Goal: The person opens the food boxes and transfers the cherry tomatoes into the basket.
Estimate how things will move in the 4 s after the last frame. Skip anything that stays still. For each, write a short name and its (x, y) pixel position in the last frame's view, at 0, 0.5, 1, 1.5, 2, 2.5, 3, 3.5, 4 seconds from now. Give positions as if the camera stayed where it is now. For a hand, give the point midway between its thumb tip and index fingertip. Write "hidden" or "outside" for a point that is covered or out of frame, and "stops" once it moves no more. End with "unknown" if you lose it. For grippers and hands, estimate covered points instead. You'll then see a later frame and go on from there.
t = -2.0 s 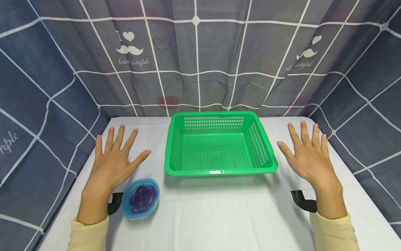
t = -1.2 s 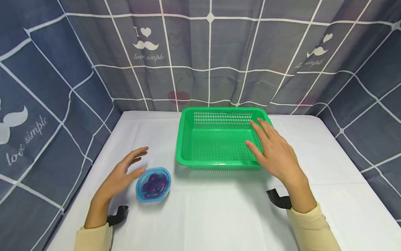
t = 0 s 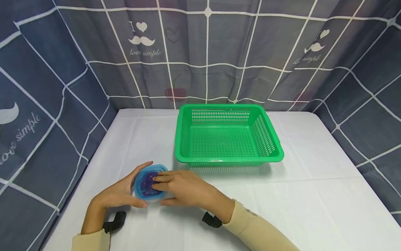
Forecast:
blue plastic lid: (151, 182) (151, 182) (152, 179) (160, 180) (177, 187) (186, 194) (193, 200) (192, 205) (193, 211)
right hand: (153, 198) (154, 197) (155, 192) (165, 194) (182, 201) (194, 209) (202, 214) (198, 221) (184, 199)

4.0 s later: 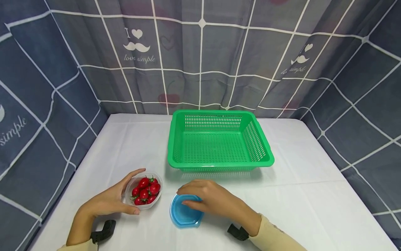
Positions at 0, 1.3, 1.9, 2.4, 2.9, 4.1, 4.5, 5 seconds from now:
red cherry tomato: (154, 188) (155, 191) (153, 191) (154, 185) (169, 166) (230, 131) (239, 132) (246, 137)
right hand: (178, 203) (154, 195) (150, 194) (149, 189) (159, 171) (217, 134) (225, 135) (226, 135)

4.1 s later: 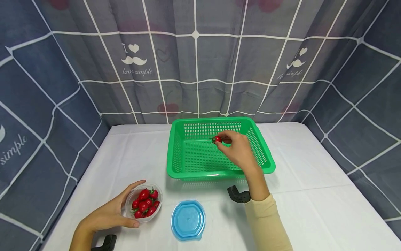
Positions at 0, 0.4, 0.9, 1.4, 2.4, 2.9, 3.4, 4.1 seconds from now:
red cherry tomato: (217, 140) (225, 141) (232, 142) stops
right hand: (214, 142) (223, 142) (224, 142) (217, 143) (166, 171) (145, 198) (142, 208) (138, 212)

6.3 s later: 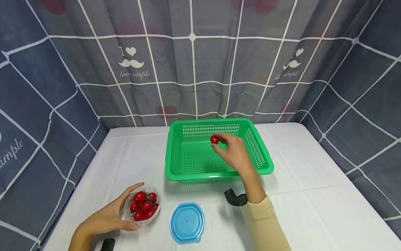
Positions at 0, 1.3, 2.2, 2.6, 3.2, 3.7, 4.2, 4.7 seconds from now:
red cherry tomato: (214, 139) (225, 162) stops
red cherry tomato: (140, 197) (140, 197) (140, 197) (140, 197) (138, 198) (138, 200) (138, 201) (145, 187)
right hand: (211, 141) (219, 140) (175, 159) (148, 187) (136, 203) (135, 204) (135, 204) (140, 190)

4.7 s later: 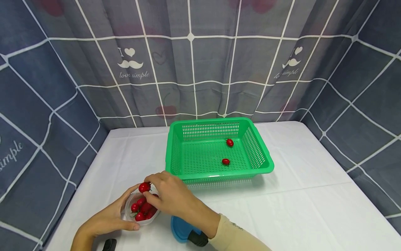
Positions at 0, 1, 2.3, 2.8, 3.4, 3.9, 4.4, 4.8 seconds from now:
red cherry tomato: (145, 187) (187, 148) (207, 169) stops
right hand: (141, 191) (184, 149) (210, 139) (193, 146) (160, 172) (139, 200) (135, 209) (136, 210)

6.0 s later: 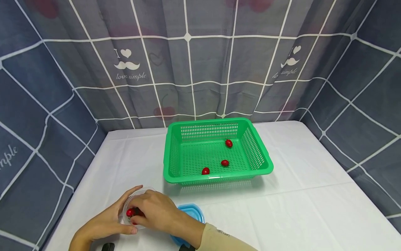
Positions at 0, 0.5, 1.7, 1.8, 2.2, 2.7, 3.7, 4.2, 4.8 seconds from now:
red cherry tomato: (130, 213) (130, 214) (168, 159) (174, 154) (196, 141) (213, 135) (217, 156) (220, 167) (220, 167)
right hand: (126, 220) (126, 220) (163, 161) (170, 156) (193, 141) (210, 136) (197, 143) (170, 163) (141, 196)

